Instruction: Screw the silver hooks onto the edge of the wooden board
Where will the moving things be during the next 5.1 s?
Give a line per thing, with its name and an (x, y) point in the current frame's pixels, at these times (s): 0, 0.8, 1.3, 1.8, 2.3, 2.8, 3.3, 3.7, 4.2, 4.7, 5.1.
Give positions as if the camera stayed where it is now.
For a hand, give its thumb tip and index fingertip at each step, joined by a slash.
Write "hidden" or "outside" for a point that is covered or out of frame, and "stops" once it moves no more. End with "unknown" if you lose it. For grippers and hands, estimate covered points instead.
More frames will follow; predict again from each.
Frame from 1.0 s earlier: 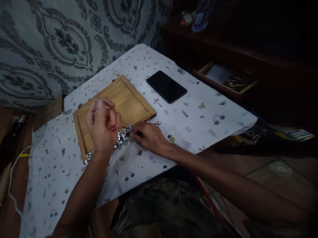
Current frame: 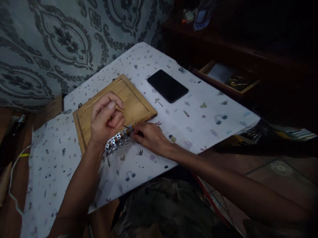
yellow-handled screwdriver: (118, 122) (113, 123) (114, 122) (119, 122) (115, 122) (117, 122) (111, 126) (111, 126) (116, 126) (117, 123) (118, 121)
left hand: (116, 93)/(114, 108) (89, 92)/(106, 107) (101, 94)/(110, 108) (126, 104)/(127, 105) (110, 94)/(114, 103) (123, 104)/(124, 109) (109, 106)/(109, 110) (108, 104)/(110, 110) (116, 109)/(118, 112) (130, 105)/(128, 113) (109, 90)/(119, 106)

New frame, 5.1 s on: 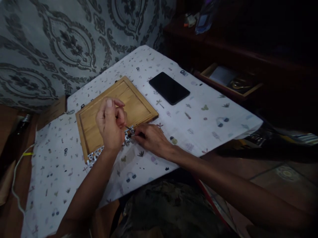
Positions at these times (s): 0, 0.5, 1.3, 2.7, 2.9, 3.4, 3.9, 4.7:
left hand: (112, 93)/(121, 108) (116, 101)/(120, 112) (116, 102)/(119, 109) (121, 97)/(121, 102) (112, 97)/(113, 104) (112, 102)/(110, 108) (121, 101)/(123, 104) (123, 95)/(123, 109)

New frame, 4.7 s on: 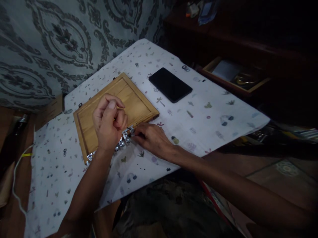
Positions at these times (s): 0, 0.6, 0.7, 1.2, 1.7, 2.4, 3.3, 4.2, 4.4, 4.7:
yellow-handled screwdriver: (119, 123) (112, 125) (112, 124) (117, 127) (117, 127) (118, 123) (113, 121) (116, 121) (115, 123) (110, 129)
left hand: (120, 95)/(121, 110) (96, 96)/(104, 109) (97, 96)/(106, 109) (107, 100)/(115, 112) (108, 102)/(114, 113) (124, 106)/(128, 105) (108, 87)/(109, 98) (117, 86)/(117, 100) (113, 92)/(116, 104) (96, 102)/(103, 110)

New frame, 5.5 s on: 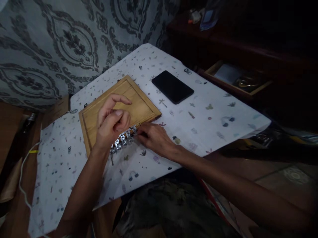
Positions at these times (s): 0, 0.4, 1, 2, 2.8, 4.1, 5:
left hand: (124, 107)/(128, 104) (113, 94)/(122, 104) (114, 92)/(123, 102) (106, 95)/(115, 109) (109, 97)/(116, 110) (119, 92)/(120, 104) (115, 86)/(121, 104)

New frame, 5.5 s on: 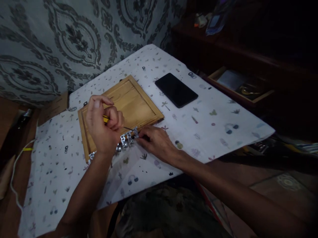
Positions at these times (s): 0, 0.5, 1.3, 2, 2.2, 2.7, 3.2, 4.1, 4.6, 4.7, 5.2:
yellow-handled screwdriver: (115, 124) (118, 125) (125, 126) (126, 128) (114, 124) (121, 127) (122, 126) (123, 125) (127, 124) stops
left hand: (101, 94)/(109, 107) (113, 98)/(117, 109) (125, 91)/(129, 109) (121, 96)/(124, 111) (99, 94)/(108, 109) (111, 98)/(116, 113) (123, 100)/(128, 112) (115, 90)/(123, 107) (122, 89)/(124, 104) (121, 90)/(125, 105) (122, 93)/(126, 106)

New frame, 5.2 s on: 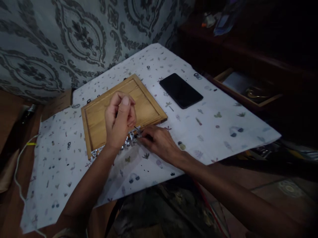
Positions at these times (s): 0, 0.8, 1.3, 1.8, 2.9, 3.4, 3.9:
yellow-handled screwdriver: (132, 124) (129, 122) (107, 138) (84, 147) (90, 150) stops
left hand: (130, 92)/(133, 105) (120, 91)/(127, 107) (90, 140)/(100, 149) (84, 143)/(89, 145) (79, 112)/(74, 108) (80, 116)/(77, 112) (79, 116)/(76, 112)
right hand: (140, 138)/(141, 140) (140, 137)/(140, 139) (138, 138)/(141, 140) (136, 138)/(142, 138) (146, 124)/(152, 124) (146, 124)/(151, 126) (144, 125)/(150, 127)

